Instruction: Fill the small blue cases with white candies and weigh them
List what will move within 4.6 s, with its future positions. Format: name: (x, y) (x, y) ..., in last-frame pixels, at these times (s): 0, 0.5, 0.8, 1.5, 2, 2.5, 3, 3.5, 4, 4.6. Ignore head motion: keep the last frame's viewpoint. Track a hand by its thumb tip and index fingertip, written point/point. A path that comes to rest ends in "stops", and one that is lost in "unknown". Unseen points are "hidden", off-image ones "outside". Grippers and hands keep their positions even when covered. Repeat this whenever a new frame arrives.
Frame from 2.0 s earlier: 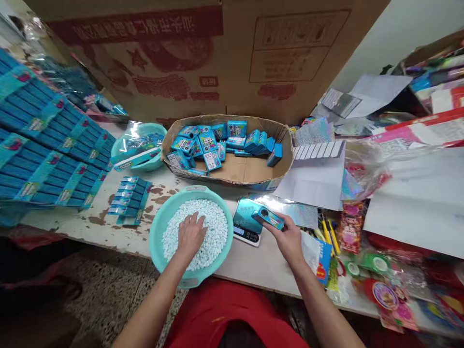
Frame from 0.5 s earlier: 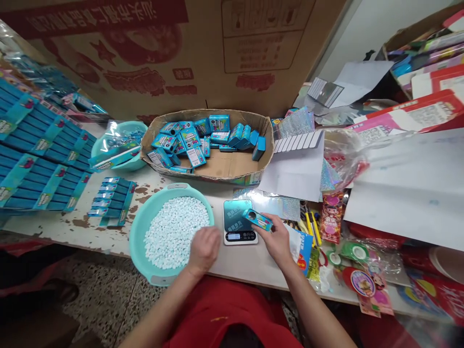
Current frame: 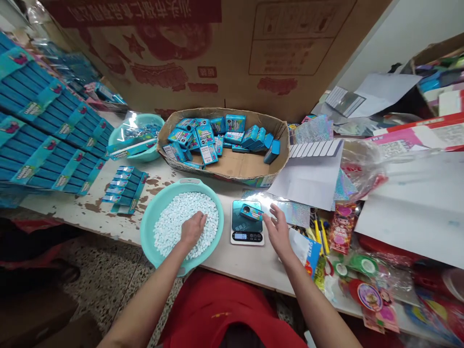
small blue candy case: (251, 213) (251, 213) (251, 213) (247, 210) (235, 214) (241, 213) (251, 214) (251, 214) (251, 214) (210, 217)
handful of white candies: hidden (182, 222) (182, 218) (206, 210) (226, 203) hidden hidden hidden hidden hidden
left hand: (206, 216)/(204, 220) (182, 208)/(182, 214) (181, 201)/(182, 209) (205, 188)/(207, 200) (224, 183)/(226, 198) (214, 181)/(216, 195) (185, 212)/(186, 216) (189, 213)/(189, 216) (186, 217)/(187, 221) (183, 199)/(199, 199)
right hand: (263, 215)/(270, 203) (265, 228)/(259, 227) (269, 232)/(265, 230) (241, 211)/(245, 205) (235, 216)/(235, 208) (240, 217)/(241, 207) (272, 225)/(276, 217) (271, 230)/(272, 224) (260, 228)/(270, 214) (213, 220)/(212, 213)

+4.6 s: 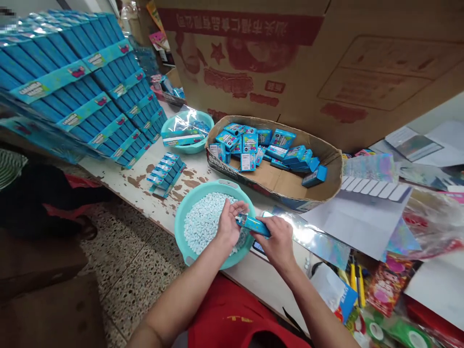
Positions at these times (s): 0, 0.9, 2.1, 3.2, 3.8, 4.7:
small blue candy case: (254, 225) (282, 229) (280, 231) (166, 210) (156, 191) (154, 192)
left hand: (228, 198)/(242, 203) (234, 217)/(234, 213) (227, 228)/(226, 225) (159, 214)/(164, 203) (144, 189)/(151, 181) (167, 131)/(167, 132)
right hand: (257, 229)/(257, 221) (280, 235)/(285, 231) (304, 257)/(302, 251) (169, 219)/(174, 202) (161, 190)/(167, 188) (160, 189)/(171, 187)

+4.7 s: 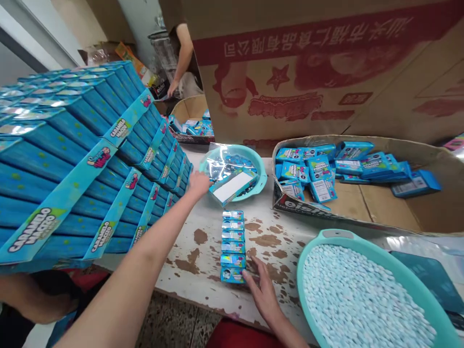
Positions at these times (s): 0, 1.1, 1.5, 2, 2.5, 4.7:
left hand: (209, 180)/(206, 181) (239, 297)/(241, 292) (222, 282)/(222, 277) (226, 278)/(227, 261) (221, 243)/(215, 231) (383, 275)/(352, 245)
right hand: (246, 271)/(249, 256) (242, 296)/(236, 289) (246, 278)/(246, 270) (228, 273)/(237, 256) (236, 273)/(246, 251) outside

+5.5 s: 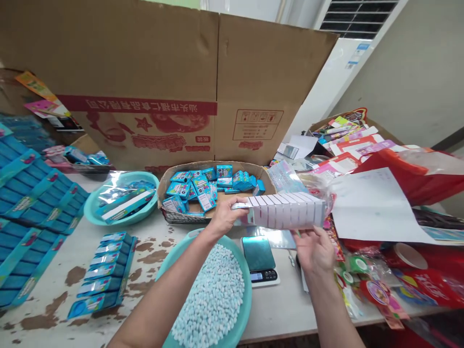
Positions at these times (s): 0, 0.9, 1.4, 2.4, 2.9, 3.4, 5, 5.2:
small blue candy case: (91, 305) (91, 305) (91, 305) (91, 305) (91, 305) (91, 305) outside outside
blue display tray of cases: (105, 274) (105, 274) (105, 274) (105, 274) (105, 274) (105, 274) (80, 304) (29, 320)
sheet of holographic sticker strips: (281, 213) (238, 209) (239, 212) (241, 223) stops
holographic sticker strip: hidden hidden hidden (138, 296) (77, 322) (81, 316) hidden hidden
left hand: (249, 212)/(249, 203) (217, 198)/(219, 203) (223, 201)/(225, 205) (129, 294)/(130, 298) (64, 324)/(65, 330) (70, 317)/(73, 318) (52, 302)/(79, 282) (11, 317)/(45, 294)
right hand: (317, 225)/(316, 216) (228, 202)/(223, 193) (229, 213)/(227, 208) (144, 294)/(154, 285) (84, 317)/(94, 313) (87, 311)/(99, 309) (87, 297)/(107, 285) unknown

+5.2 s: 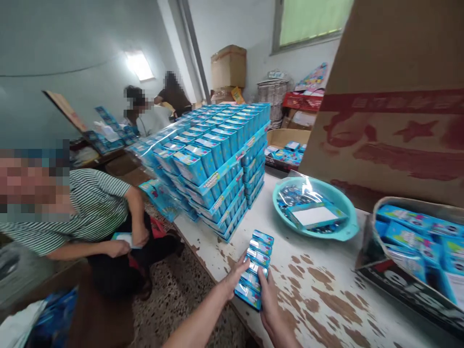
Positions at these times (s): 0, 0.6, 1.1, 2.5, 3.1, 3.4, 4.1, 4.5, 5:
small blue candy case: (248, 295) (231, 311) (239, 281) hidden hidden hidden hidden hidden hidden
blue display tray of cases: (254, 268) (223, 281) (245, 257) (211, 239) stops
left hand: (251, 259)/(254, 249) (217, 278)/(217, 273) (242, 251)/(244, 245) (276, 259)/(269, 240) outside unknown

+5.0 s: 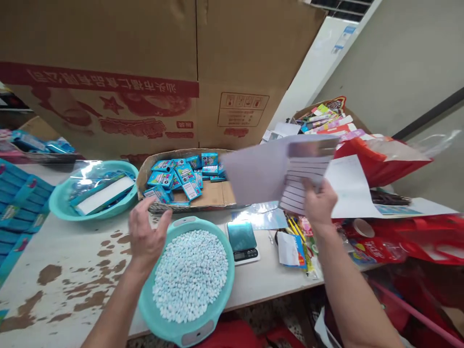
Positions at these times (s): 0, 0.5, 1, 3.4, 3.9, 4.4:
teal basin of white candies: (187, 278) (176, 275) (172, 276) stops
small digital scale: (243, 242) (243, 242) (244, 243) (221, 242) stops
sheet of holographic sticker strips: (281, 172) (282, 189) (270, 193) stops
left hand: (169, 219)/(153, 205) (139, 262)/(127, 259) (237, 239)/(228, 238) (182, 262)/(178, 255) (183, 262)/(178, 254) (179, 262)/(175, 260)
right hand: (300, 182)/(299, 181) (299, 187)/(309, 182) (255, 237)/(253, 238) unknown

